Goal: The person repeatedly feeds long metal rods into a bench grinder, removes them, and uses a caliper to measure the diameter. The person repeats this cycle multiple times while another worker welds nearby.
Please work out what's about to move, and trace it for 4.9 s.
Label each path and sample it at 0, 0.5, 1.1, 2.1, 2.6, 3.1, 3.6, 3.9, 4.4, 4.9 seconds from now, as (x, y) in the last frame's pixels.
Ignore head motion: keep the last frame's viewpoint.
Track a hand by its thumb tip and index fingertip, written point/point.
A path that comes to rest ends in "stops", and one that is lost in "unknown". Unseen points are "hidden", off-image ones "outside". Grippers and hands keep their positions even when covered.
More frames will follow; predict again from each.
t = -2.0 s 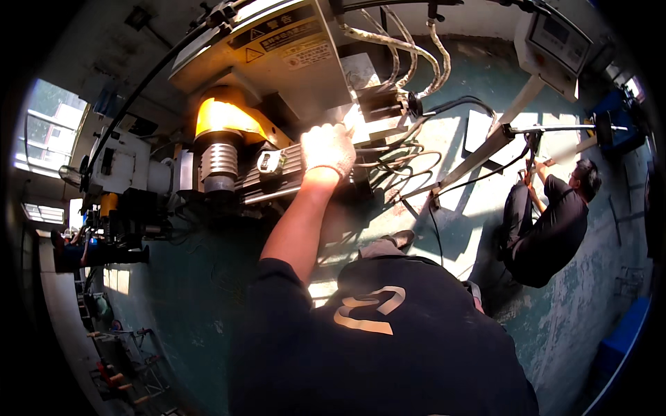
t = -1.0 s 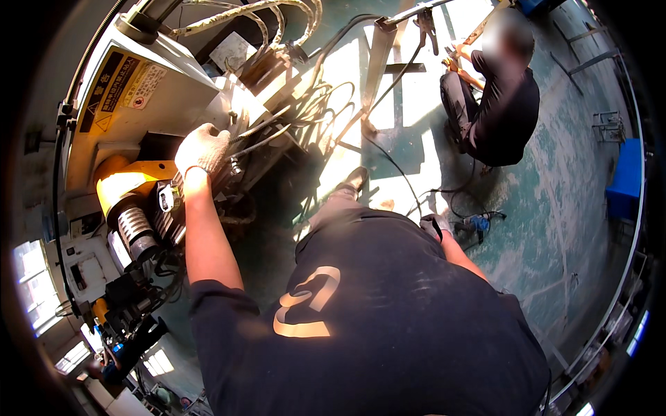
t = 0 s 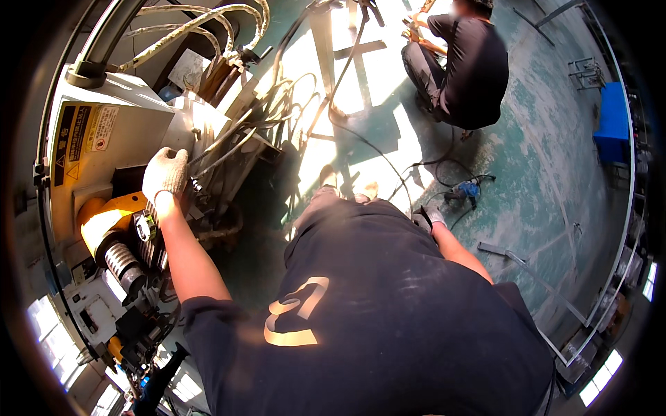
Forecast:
small dark metal hand tool: (423, 218) (421, 202) (420, 209) hidden hidden hidden hidden hidden hidden hidden
left hand: (182, 152)/(175, 157) (184, 153)/(178, 156) (174, 146)/(170, 150) (163, 150)/(161, 157) (164, 152)/(163, 158) (173, 130)/(169, 139) (173, 107)/(168, 118) (188, 136)/(180, 143) (179, 97)/(171, 106) (187, 114)/(178, 123)
right hand: (414, 215)/(415, 213) (409, 201)/(409, 203) (408, 212)/(409, 211) (400, 234)/(400, 235) (382, 268)/(381, 268) (345, 285)/(346, 285) (322, 300)/(324, 299) (318, 305)/(322, 305) (320, 302)/(324, 301) (337, 302)/(335, 300)

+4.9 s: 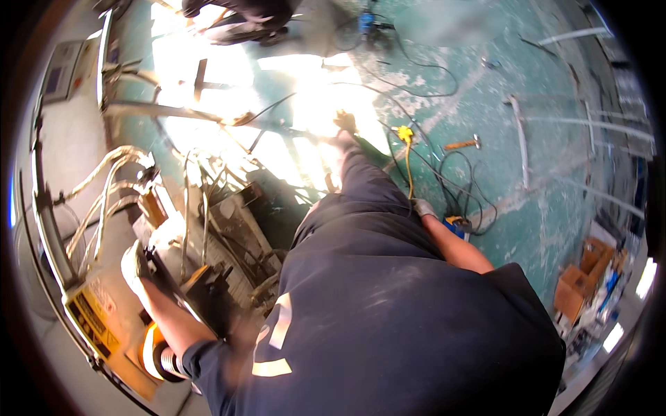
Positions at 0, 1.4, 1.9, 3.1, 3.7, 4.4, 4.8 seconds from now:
small dark metal hand tool: hidden hidden hidden (309, 56) (314, 60) (317, 63) (316, 78)
left hand: (138, 240)/(143, 251) (147, 254)/(154, 259) (145, 259)/(151, 260) (146, 252)/(154, 262) (146, 260)/(153, 263) (148, 260)/(154, 264) (151, 263)/(157, 270)
right hand: (405, 204)/(404, 205) (353, 81)/(356, 79) (307, 76)/(310, 73) (300, 78)/(303, 75) (307, 79)/(310, 77) (312, 83)/(315, 81) (316, 87)/(318, 87)

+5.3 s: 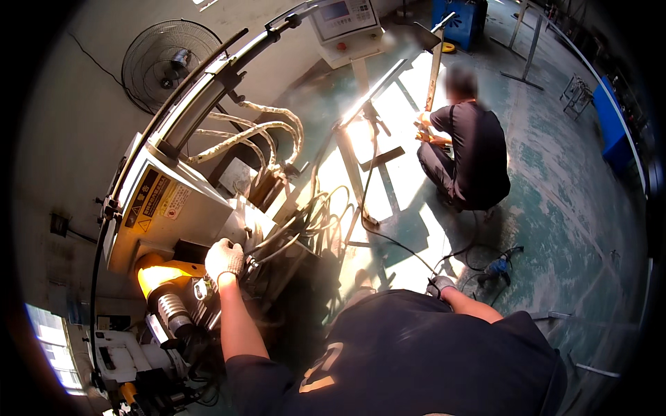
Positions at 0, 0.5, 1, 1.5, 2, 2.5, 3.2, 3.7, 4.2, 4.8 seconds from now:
small dark metal hand tool: (434, 288) (433, 291) (435, 293) (436, 294) (423, 302) (423, 304) (422, 308) (423, 307) (425, 307) (417, 305)
left hand: (235, 245)/(231, 248) (233, 245)/(228, 249) (233, 246)/(229, 250) (233, 245)/(229, 249) (226, 245)/(222, 247) (224, 253)/(224, 249) (227, 240)/(223, 241) stops
right hand: (429, 291)/(430, 287) (428, 292)/(431, 289) (429, 293)/(432, 290) (430, 293)/(433, 291) (429, 299)/(430, 299) (431, 318)/(434, 317) (431, 311)/(431, 308) stops

